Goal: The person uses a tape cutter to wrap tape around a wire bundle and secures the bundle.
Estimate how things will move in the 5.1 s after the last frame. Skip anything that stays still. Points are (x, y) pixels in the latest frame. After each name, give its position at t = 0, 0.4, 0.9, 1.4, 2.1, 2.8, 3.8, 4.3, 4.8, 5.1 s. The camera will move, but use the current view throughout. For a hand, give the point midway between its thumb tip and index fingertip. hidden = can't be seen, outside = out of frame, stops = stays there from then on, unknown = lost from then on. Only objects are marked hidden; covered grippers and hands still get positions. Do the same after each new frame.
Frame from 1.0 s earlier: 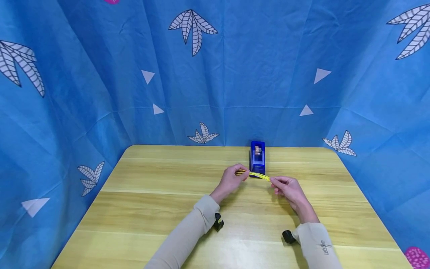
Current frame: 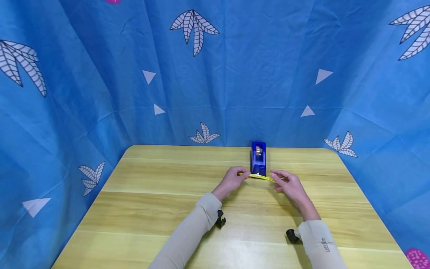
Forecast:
left hand: (251, 174) (252, 173) (251, 173) (250, 168) (250, 166) (250, 165) (254, 170) (254, 170) (256, 168) (259, 167)

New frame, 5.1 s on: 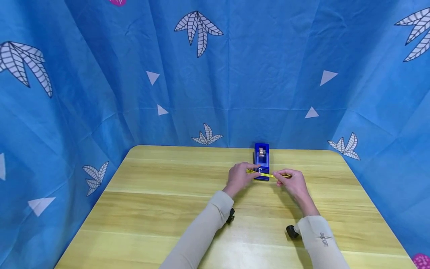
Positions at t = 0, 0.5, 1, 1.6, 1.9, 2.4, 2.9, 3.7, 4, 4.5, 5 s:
yellow wire bundle: (267, 176) (266, 175) (262, 175) (261, 174) (261, 175) (261, 175) (261, 175) (258, 177) stops
left hand: (262, 169) (261, 169) (261, 169) (261, 169) (261, 169) (262, 169) (262, 169) (260, 171) (260, 171) (260, 169) (254, 176)
right hand: (274, 173) (274, 173) (264, 171) (262, 171) (261, 171) (261, 172) (262, 171) (260, 175) stops

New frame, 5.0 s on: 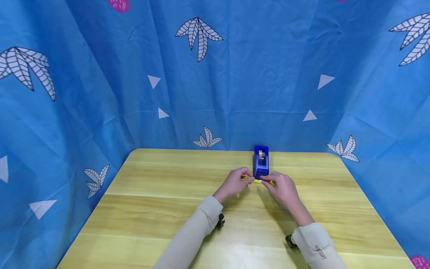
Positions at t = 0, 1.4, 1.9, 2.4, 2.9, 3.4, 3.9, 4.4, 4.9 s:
left hand: (254, 178) (252, 178) (251, 179) (252, 179) (250, 178) (245, 177) (244, 178) stops

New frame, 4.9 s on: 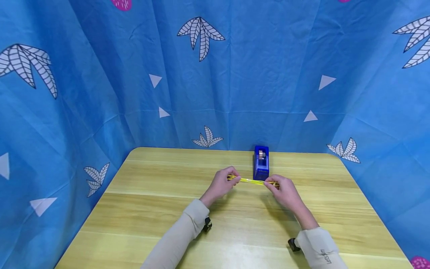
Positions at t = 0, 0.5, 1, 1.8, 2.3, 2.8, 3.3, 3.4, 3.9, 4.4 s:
yellow wire bundle: (253, 181) (250, 182) (242, 184) (236, 184) (235, 186) (236, 187) stops
left hand: (241, 177) (239, 180) (230, 182) (225, 183) (224, 185) (224, 185) (223, 186) stops
right hand: (266, 183) (263, 183) (254, 183) (248, 183) (248, 186) (248, 191) stops

